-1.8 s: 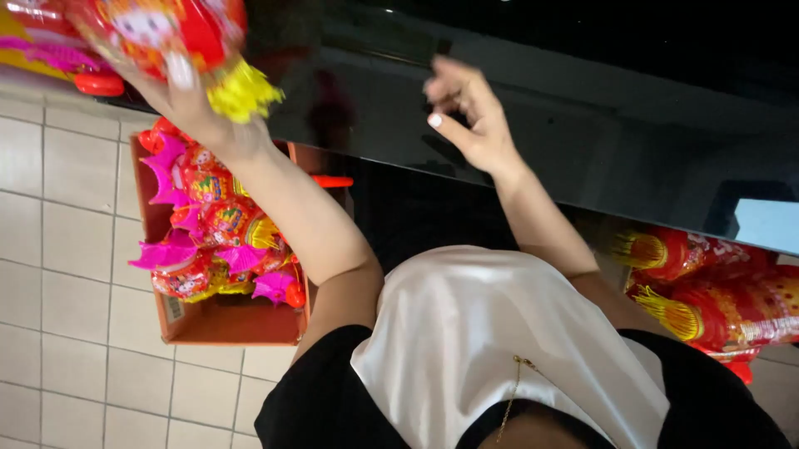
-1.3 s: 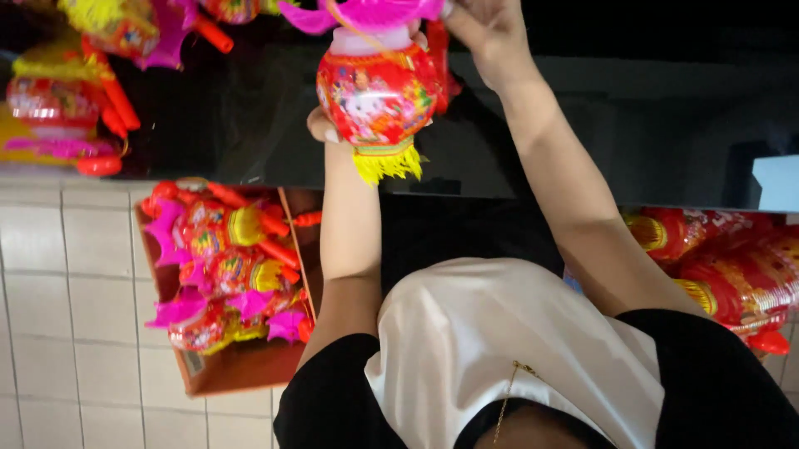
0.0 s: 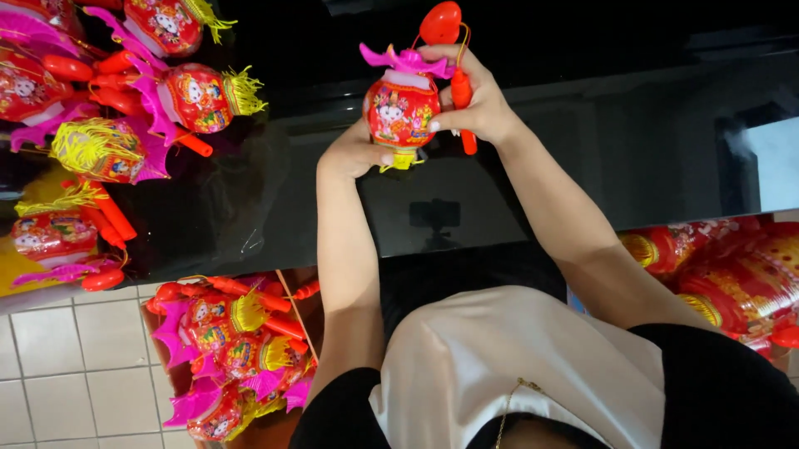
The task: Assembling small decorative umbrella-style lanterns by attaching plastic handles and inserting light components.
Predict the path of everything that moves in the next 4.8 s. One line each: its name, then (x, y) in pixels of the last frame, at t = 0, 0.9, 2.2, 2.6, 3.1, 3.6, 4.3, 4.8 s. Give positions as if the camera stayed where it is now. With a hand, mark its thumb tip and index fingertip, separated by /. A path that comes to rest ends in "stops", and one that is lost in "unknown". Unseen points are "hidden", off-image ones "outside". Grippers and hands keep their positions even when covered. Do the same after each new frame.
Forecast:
red toy lantern with pink roof and yellow tassel: (402, 111) (372, 126) (421, 182) (404, 190) (367, 164) (299, 153) stops
red plastic handle tube: (464, 112) (482, 93) (462, 138) (475, 190) (470, 145) (457, 122) (447, 116) (418, 91)
left hand: (393, 159)/(420, 119) (341, 117)/(383, 92) (426, 190)/(405, 196) (404, 235)/(401, 167) (334, 185)/(372, 155) (304, 168)/(265, 155) (436, 97)/(439, 79) (401, 83)/(408, 65)
right hand: (431, 121)/(423, 56) (459, 66)/(446, 45) (459, 187)/(466, 177) (490, 168)/(463, 151) (480, 109)/(444, 106) (444, 94)/(430, 116) (437, 96)/(431, 117) (436, 98)/(428, 105)

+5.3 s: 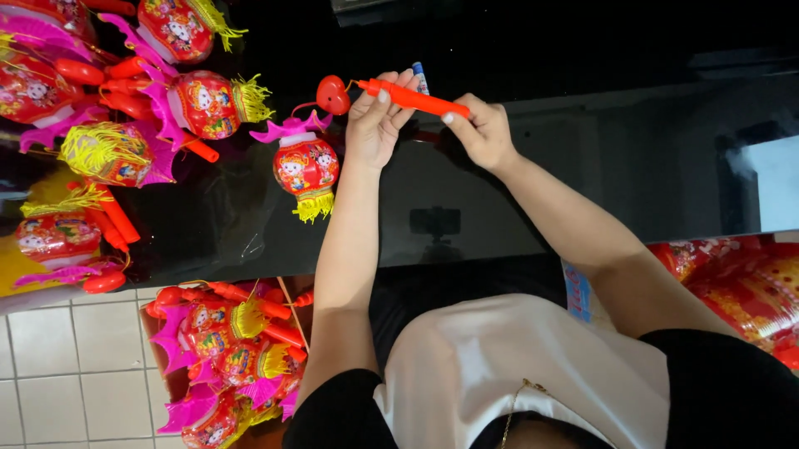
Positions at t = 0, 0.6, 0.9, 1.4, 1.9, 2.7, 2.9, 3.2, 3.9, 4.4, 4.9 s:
red plastic handle tube: (428, 104) (431, 98) (431, 101) (433, 97) (432, 100) (385, 97) (393, 103) (394, 102) (396, 112) stops
blue and white AA battery: (421, 77) (421, 77) (421, 77) (421, 77) (421, 77) (421, 77) (422, 71) (417, 86) (458, 46) (435, 52) (413, 61)
blue and white AA battery: (413, 85) (413, 85) (413, 85) (413, 85) (413, 85) (413, 85) hidden hidden hidden (450, 70) (436, 59)
left hand: (386, 94)/(395, 76) (388, 88)/(398, 73) (387, 90)/(400, 74) (391, 87)/(402, 73) (388, 84)/(401, 72) (377, 80)/(370, 85) (390, 88)/(381, 94) (394, 85)/(385, 89) (403, 95)/(392, 99) stops
right hand: (447, 114)/(450, 122) (443, 111)/(453, 96) (446, 111)/(442, 108) (444, 108)/(442, 89) (441, 113)/(443, 92) (423, 77)/(441, 40) (399, 70)/(419, 32) (410, 92)/(423, 81) (465, 18)/(444, 25) (439, 34)/(427, 28) (415, 58)/(410, 48)

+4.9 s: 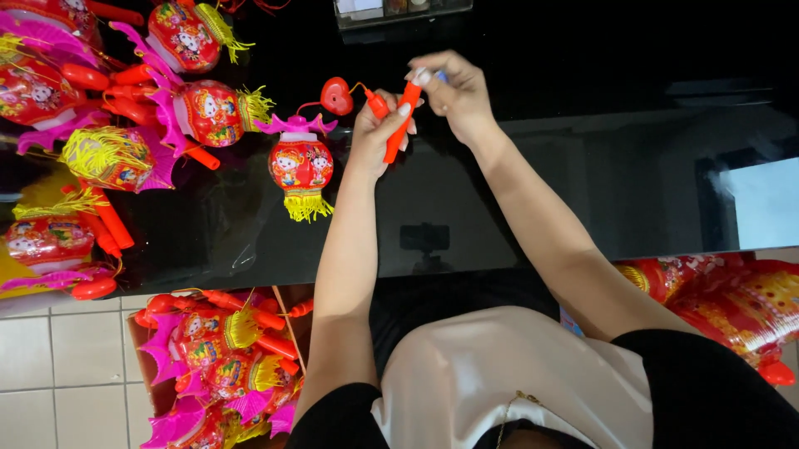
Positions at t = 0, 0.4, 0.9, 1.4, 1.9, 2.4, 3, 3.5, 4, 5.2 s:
red plastic handle tube: (401, 122) (395, 111) (405, 120) (402, 119) (387, 119) (424, 116) (422, 119) (426, 117) (431, 123) (430, 133)
blue and white AA battery: (438, 77) (440, 88) (425, 73) (404, 78) (387, 81) hidden hidden hidden hidden hidden
left hand: (407, 109)/(395, 112) (401, 105)/(388, 107) (413, 111)/(398, 113) (410, 109)/(393, 113) (391, 94)/(378, 99) (391, 88)/(400, 75) (393, 100)/(396, 79) (401, 95)/(399, 77) (409, 102)/(403, 76) (410, 110)/(408, 92)
right hand: (419, 75)/(414, 65) (441, 87)/(421, 62) (425, 70)/(424, 53) (414, 79)/(417, 82) (381, 130)/(376, 98) (423, 124)/(417, 99) (421, 125)/(413, 105) (416, 127)/(421, 112) (430, 117)/(430, 92) (428, 114)/(416, 123)

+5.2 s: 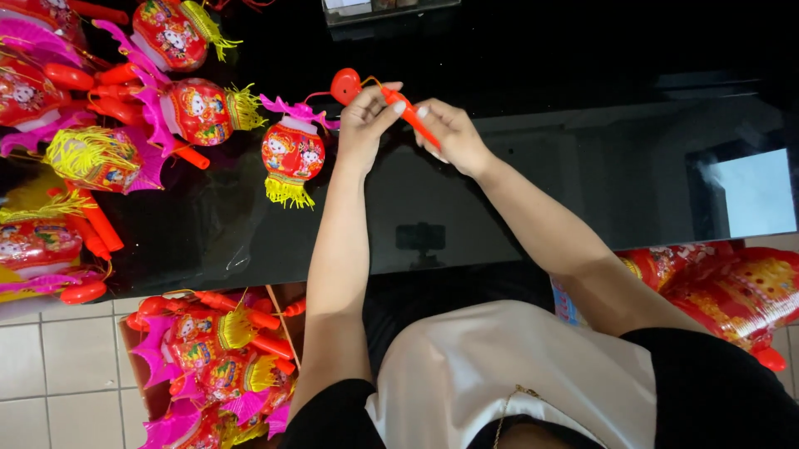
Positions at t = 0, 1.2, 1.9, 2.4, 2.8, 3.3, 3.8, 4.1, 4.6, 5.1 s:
red toy lantern with pink roof and yellow tassel: (292, 151) (292, 151) (340, 139) (411, 152) (414, 149) (414, 158) (417, 157) (417, 155) (419, 150) (431, 162)
red plastic handle tube: (422, 128) (439, 103) (449, 117) (463, 147) (456, 147) (459, 149) (457, 146) (455, 143) (455, 138) (485, 137)
left hand: (402, 106)/(399, 88) (408, 114)/(407, 93) (355, 122)/(325, 117) (388, 153)/(408, 128) (391, 153)/(413, 127) (394, 155)/(416, 131) (391, 154)/(413, 130) (394, 153)/(412, 126) (406, 154)/(417, 132) (429, 192)/(412, 123)
right hand: (419, 109)/(408, 119) (438, 84)/(430, 110) (444, 92)/(426, 104) (465, 125)/(459, 134) (460, 127)/(450, 133) (462, 128)/(448, 133) (461, 123)/(448, 128) (461, 119)/(449, 127) (457, 118)/(445, 123) (476, 143)/(469, 127)

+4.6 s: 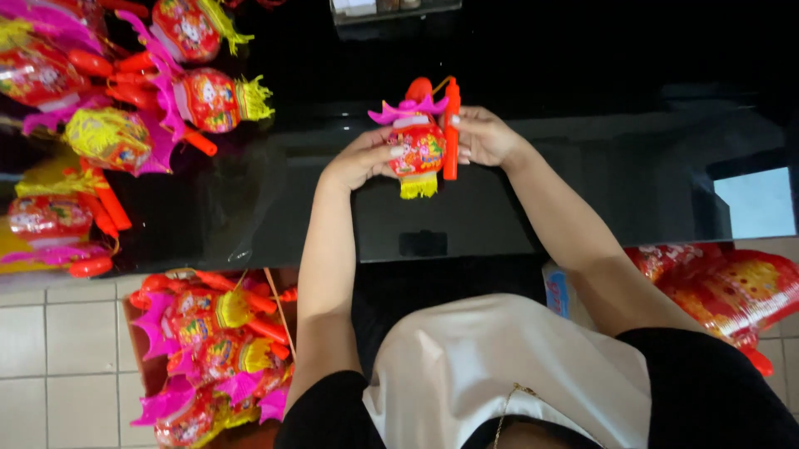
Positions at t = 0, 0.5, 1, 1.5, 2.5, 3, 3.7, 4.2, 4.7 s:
red toy lantern with pink roof and yellow tassel: (415, 147) (420, 155) (426, 212) (414, 179) (306, 157) stops
red plastic handle tube: (451, 138) (476, 136) (485, 176) (504, 175) (445, 126) (446, 124) (433, 101) stops
left hand: (403, 151)/(415, 131) (421, 185)/(405, 118) (433, 228)/(430, 251) (437, 214)/(398, 154) (441, 143)/(426, 148) (423, 99)/(428, 78) (396, 86)/(400, 72) (391, 86)/(398, 76) (392, 85)/(398, 79)
right hand: (453, 120)/(441, 124) (468, 142)/(461, 126) (476, 209)/(483, 206) (477, 186)/(478, 160) (436, 105)/(420, 108) (454, 95)/(430, 124) (447, 103)/(448, 108) (443, 108)/(444, 110) (441, 110)/(451, 100)

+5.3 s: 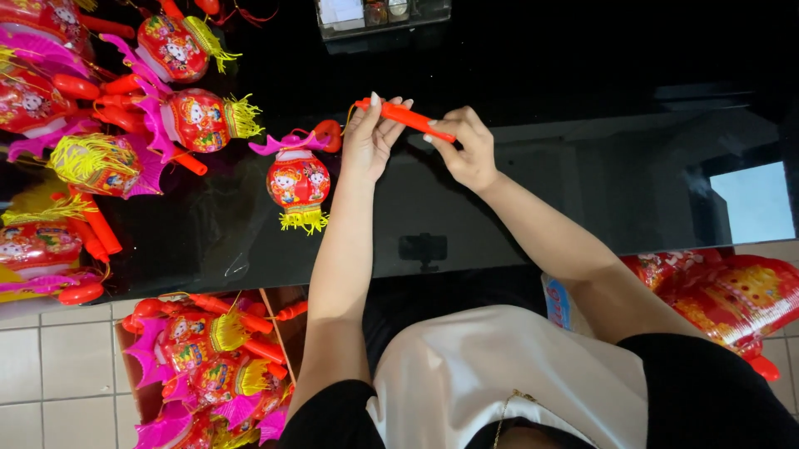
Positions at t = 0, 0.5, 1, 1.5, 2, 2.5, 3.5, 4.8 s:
red plastic handle tube: (419, 123) (395, 158) (396, 87) (401, 122) (393, 108) (426, 99) (397, 125) (394, 126)
blue and white AA battery: hidden hidden (394, 141) (391, 125) (389, 115) (387, 103) hidden hidden
blue and white AA battery: hidden (371, 115) (391, 152) (378, 122) (379, 118) (381, 114) hidden hidden
left hand: (376, 97)/(384, 99) (358, 96)/(372, 97) (392, 104)/(405, 110) (366, 101)/(379, 95) (378, 102)/(383, 98) (368, 95)/(363, 83) (362, 100)/(365, 82) (359, 103)/(355, 74)
right hand: (429, 132)/(430, 123) (405, 175)/(397, 172) (385, 64)/(390, 67) (381, 138)/(389, 107) (389, 114)/(388, 85) (416, 81)/(411, 78) (395, 136)/(403, 118) (391, 138)/(402, 126)

